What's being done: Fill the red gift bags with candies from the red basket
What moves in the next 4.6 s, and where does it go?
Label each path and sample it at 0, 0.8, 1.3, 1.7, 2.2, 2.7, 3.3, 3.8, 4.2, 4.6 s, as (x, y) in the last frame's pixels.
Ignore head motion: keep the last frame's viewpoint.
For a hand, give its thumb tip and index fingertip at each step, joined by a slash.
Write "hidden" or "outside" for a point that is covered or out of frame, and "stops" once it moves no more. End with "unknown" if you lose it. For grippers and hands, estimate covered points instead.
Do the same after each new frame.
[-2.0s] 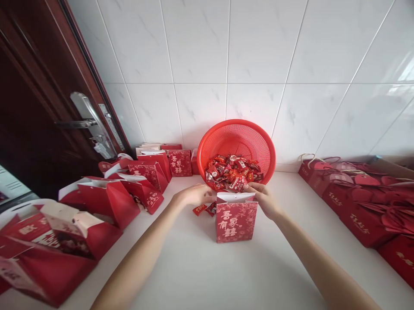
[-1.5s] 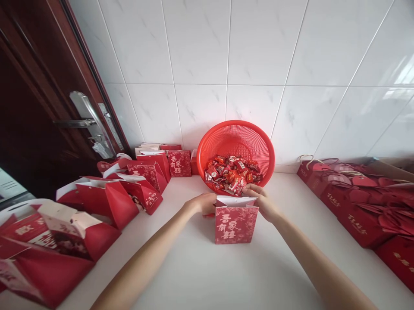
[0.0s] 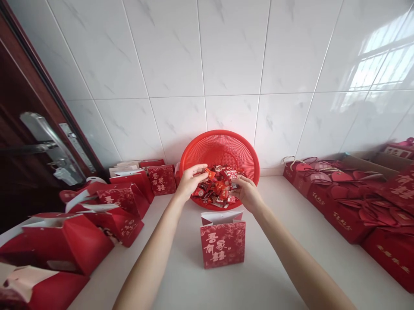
red floral gift bag: (223, 242) (223, 242) (233, 279) stops
red candy packet with white label: hidden hidden (233, 220) (233, 220) (233, 212) (225, 194) (220, 192) (217, 188) stops
bunch of red patterned and orange candies: (232, 177) (245, 175) (245, 177) (244, 177) (247, 177) (241, 182) (242, 180) (245, 176) stops
left hand: (211, 173)/(208, 166) (228, 194)/(228, 193) (232, 279)/(243, 258) (231, 214)/(232, 214) (229, 209)/(231, 209) (221, 193)/(222, 188) (220, 190)/(220, 184) (222, 194)/(223, 187) (220, 195)/(220, 198) (220, 195)/(219, 191)
right hand: (229, 179)/(234, 180) (236, 176)/(240, 174) (237, 177)/(243, 175) (234, 178)/(236, 176) (238, 180)/(237, 179) (229, 192)/(228, 184) (226, 195)/(228, 183) (228, 185)/(231, 177) stops

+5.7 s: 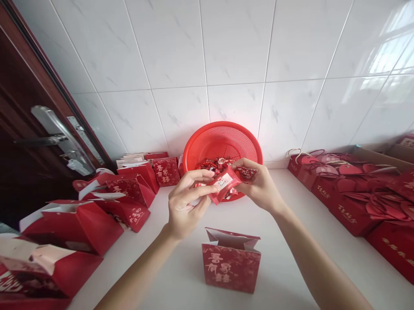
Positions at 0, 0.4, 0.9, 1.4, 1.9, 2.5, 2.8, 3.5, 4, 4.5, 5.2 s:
red candy packet with white label: (224, 183) (224, 184) (224, 186) (225, 185) (224, 184) (218, 176) (218, 177) (218, 176) (218, 176) (215, 175) (218, 178)
left hand: (211, 189)/(223, 192) (209, 187)/(221, 192) (211, 188)/(223, 193) (210, 189)/(222, 192) (209, 187)/(218, 187) (213, 184)/(217, 178) (213, 187)/(213, 170) (219, 186)/(222, 187) (219, 189)/(215, 172) (214, 189)/(209, 168) (204, 186)/(213, 183)
right hand: (231, 184)/(231, 175) (229, 186)/(229, 177) (229, 187)/(231, 177) (232, 186)/(226, 167) (232, 185)/(227, 172) (231, 182)/(235, 186) (231, 182)/(228, 178) (228, 171)/(236, 182) (228, 170)/(238, 186) (225, 179)/(235, 187) (223, 185)/(232, 190)

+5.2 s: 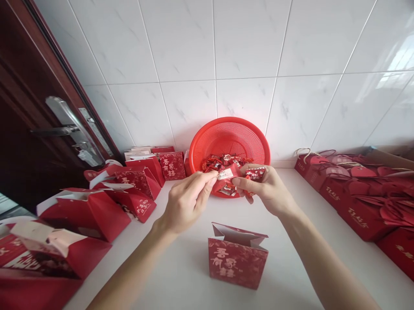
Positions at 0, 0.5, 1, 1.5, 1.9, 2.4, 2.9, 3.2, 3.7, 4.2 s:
red candy packet with white label: (226, 173) (224, 172) (222, 176) (225, 180) (227, 183) (228, 183) (227, 184) (227, 184) (228, 177) (226, 179)
bunch of red patterned and orange candies: (254, 177) (253, 177) (251, 179) (255, 181) (259, 179) stops
left hand: (211, 180)/(220, 178) (221, 184)/(226, 171) (221, 183)/(222, 173) (219, 183)/(224, 180) (219, 180)/(224, 179) (216, 184)/(225, 180) (219, 180)/(227, 179) (218, 181)/(227, 180) (223, 189)/(227, 179) (222, 189)/(228, 186)
right hand: (232, 180)/(240, 186) (231, 176)/(229, 164) (230, 180)/(227, 165) (233, 181)/(226, 180) (237, 178)/(234, 185) (240, 177)/(234, 182) (237, 175)/(238, 188) (236, 176)/(238, 189) (239, 176)/(234, 166) (234, 185)/(239, 182)

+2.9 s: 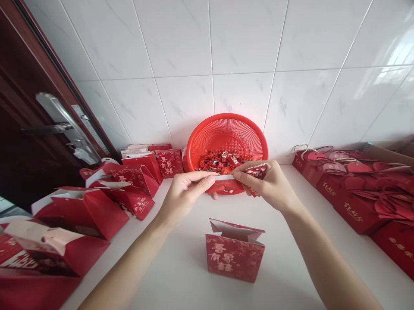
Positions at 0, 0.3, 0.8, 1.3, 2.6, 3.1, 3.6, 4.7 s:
bunch of red patterned and orange candies: (256, 174) (256, 174) (259, 174) (257, 175) (259, 174) (258, 175) (259, 175) (264, 182)
left hand: (216, 176)/(224, 176) (215, 177)/(224, 176) (220, 185)/(224, 175) (218, 186)/(224, 182) (213, 178)/(214, 163) (213, 178)/(209, 157) (210, 183)/(221, 190) (204, 182)/(216, 192)
right hand: (234, 171)/(235, 184) (233, 172)/(235, 185) (235, 172)/(231, 162) (230, 181)/(236, 178) (235, 172)/(239, 178) (236, 172)/(240, 177) (237, 173)/(234, 166) (242, 182)/(234, 169)

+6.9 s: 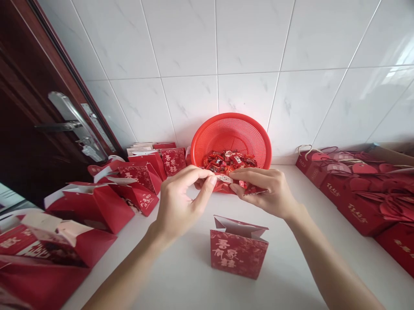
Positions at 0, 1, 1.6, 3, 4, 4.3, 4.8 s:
bunch of red patterned and orange candies: (254, 187) (264, 183) (264, 182) (259, 182) stops
left hand: (214, 178)/(217, 183) (216, 181)/(223, 181) (216, 178)/(222, 177) (214, 178)/(221, 175) stops
right hand: (233, 186)/(227, 186) (239, 182)/(235, 187) (240, 179)/(235, 183) (237, 170)/(237, 176) stops

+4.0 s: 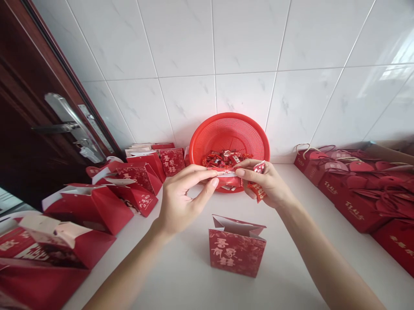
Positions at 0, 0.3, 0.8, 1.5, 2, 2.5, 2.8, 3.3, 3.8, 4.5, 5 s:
red candy packet with white label: (226, 177) (227, 177) (226, 177) (225, 177) (225, 177) (225, 179) (224, 178) (224, 178) (223, 175) (227, 172) (270, 151)
bunch of red patterned and orange candies: (258, 180) (258, 179) (258, 180) (257, 180) (257, 180) (256, 181) (256, 181) (256, 181) (256, 180) (256, 182) (287, 166)
left hand: (217, 181)/(223, 175) (216, 181)/(223, 175) (218, 180)/(222, 175) (222, 183)/(223, 173) (222, 183)/(223, 173) (222, 184)/(223, 174) (222, 184)/(224, 174) (223, 184)/(227, 177) (219, 179)/(216, 166) (218, 179)/(225, 184) (215, 177)/(220, 176)
right hand: (235, 171)/(236, 173) (235, 171)/(236, 173) (235, 171)/(236, 175) (234, 172)/(235, 175) (233, 172)/(235, 176) (233, 172)/(235, 176) (233, 173)/(235, 176) (232, 180)/(235, 176) (232, 177)/(234, 173) (237, 165)/(232, 177) (268, 142)/(271, 155)

